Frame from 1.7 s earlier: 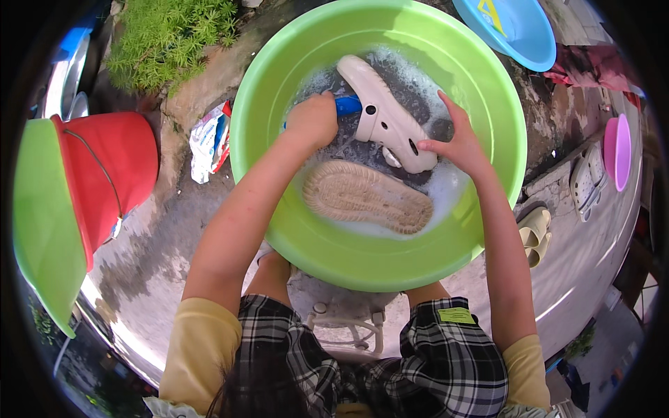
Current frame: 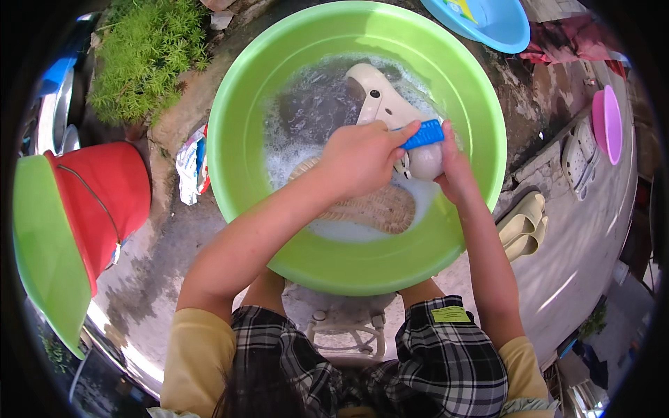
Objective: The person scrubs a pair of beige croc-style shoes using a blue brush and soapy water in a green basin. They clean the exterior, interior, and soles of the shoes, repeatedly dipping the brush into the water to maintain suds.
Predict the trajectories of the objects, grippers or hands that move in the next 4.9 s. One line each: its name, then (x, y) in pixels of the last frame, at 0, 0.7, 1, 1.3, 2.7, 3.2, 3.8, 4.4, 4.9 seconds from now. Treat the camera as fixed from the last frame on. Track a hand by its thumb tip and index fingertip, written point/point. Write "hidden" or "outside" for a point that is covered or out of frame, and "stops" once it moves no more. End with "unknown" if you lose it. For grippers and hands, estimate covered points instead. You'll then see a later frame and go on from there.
blue scrub brush: (420, 135) (323, 86) (397, 119) hidden (386, 101) (362, 121) (410, 136) (304, 87) (408, 86)
beige clog with cartoon eyes: (395, 115) (393, 130) (390, 132) (400, 127) (401, 116) (410, 112) (400, 107) (403, 111) (404, 118)
left hand: (399, 154)/(411, 128) (322, 105)/(322, 94) (372, 133)/(379, 107) (307, 103)/(301, 91) (366, 122)/(366, 97) (340, 155)/(352, 125) (389, 160)/(397, 129) (306, 101)/(297, 85) (400, 116)/(404, 91)
right hand: (443, 122)/(419, 134) (439, 130)/(421, 140) (431, 130)/(412, 142) (445, 130)/(426, 143) (445, 122)/(420, 130) (449, 133)/(411, 135) (455, 131)/(436, 126) (452, 128)/(434, 125) (414, 136)/(435, 123)

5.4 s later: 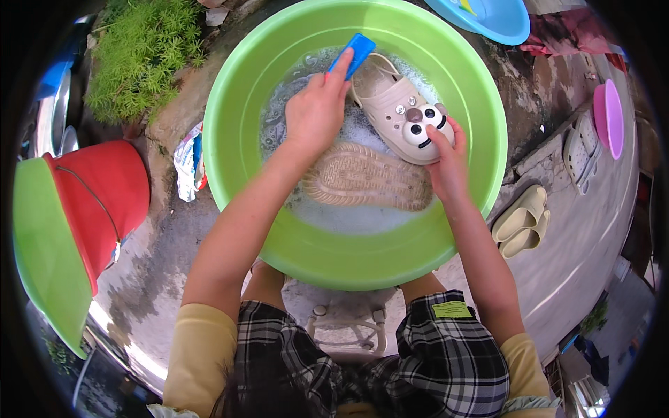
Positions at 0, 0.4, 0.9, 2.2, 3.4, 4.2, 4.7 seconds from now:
blue scrub brush: (352, 56) (363, 96) (412, 108) (299, 89) (404, 77) (357, 111) (414, 157)
beige clog with cartoon eyes: (401, 110) (405, 106) (395, 103) (387, 111) (402, 110) stops
left hand: (349, 93)/(346, 59) (354, 118)/(348, 93) (399, 134)/(404, 100) (306, 105)/(292, 93) (387, 105)/(393, 77) (339, 137)/(340, 112) (377, 147)/(394, 118)
right hand: (428, 126)/(441, 118) (423, 127)/(444, 118) (417, 134)/(441, 122) (407, 143)/(426, 116) (404, 146)/(430, 117) (434, 124)/(436, 124) (442, 123)/(424, 131)

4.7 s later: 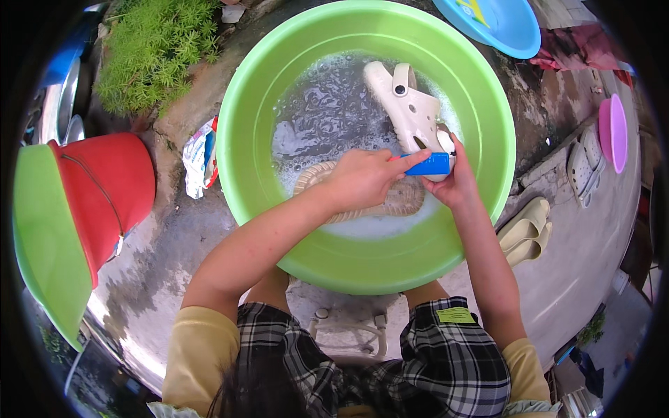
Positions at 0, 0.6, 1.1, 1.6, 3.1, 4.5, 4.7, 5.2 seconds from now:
blue scrub brush: (424, 164) (402, 112) (329, 86) (302, 55) (376, 109) (353, 120) (320, 92) (364, 123)
beige clog with cartoon eyes: (411, 117) (416, 127) (413, 110) (390, 100) (407, 144) (405, 151) (410, 152) (400, 163)
left hand: (388, 152)/(407, 124) (376, 120)/(375, 91) (322, 88)/(323, 101) (327, 75)/(323, 78) (372, 133)/(367, 110) (343, 125)/(345, 113) (321, 106)/(319, 91) (357, 126)/(362, 113)
right hand: (453, 132)/(433, 138) (453, 135)/(434, 139) (459, 133)/(436, 129) (434, 168)/(458, 130) (368, 146)/(401, 101) (384, 145)/(424, 101) (396, 146)/(416, 100) (398, 165)/(396, 117)

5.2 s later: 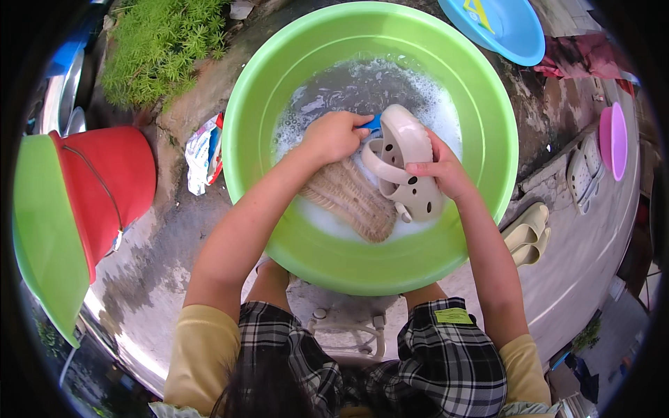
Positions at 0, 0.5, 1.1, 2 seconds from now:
blue scrub brush: (371, 123) (412, 111) (398, 110) (338, 78)
beige clog with cartoon eyes: (407, 165) (410, 167) (406, 166) (389, 168)
left hand: (364, 126)/(369, 114) (389, 129)/(408, 106) (375, 123)/(393, 108) (327, 93)/(320, 87)
right hand: (405, 167)/(403, 119) (412, 141)/(408, 119) (423, 129)/(414, 125) (390, 152)/(386, 147)

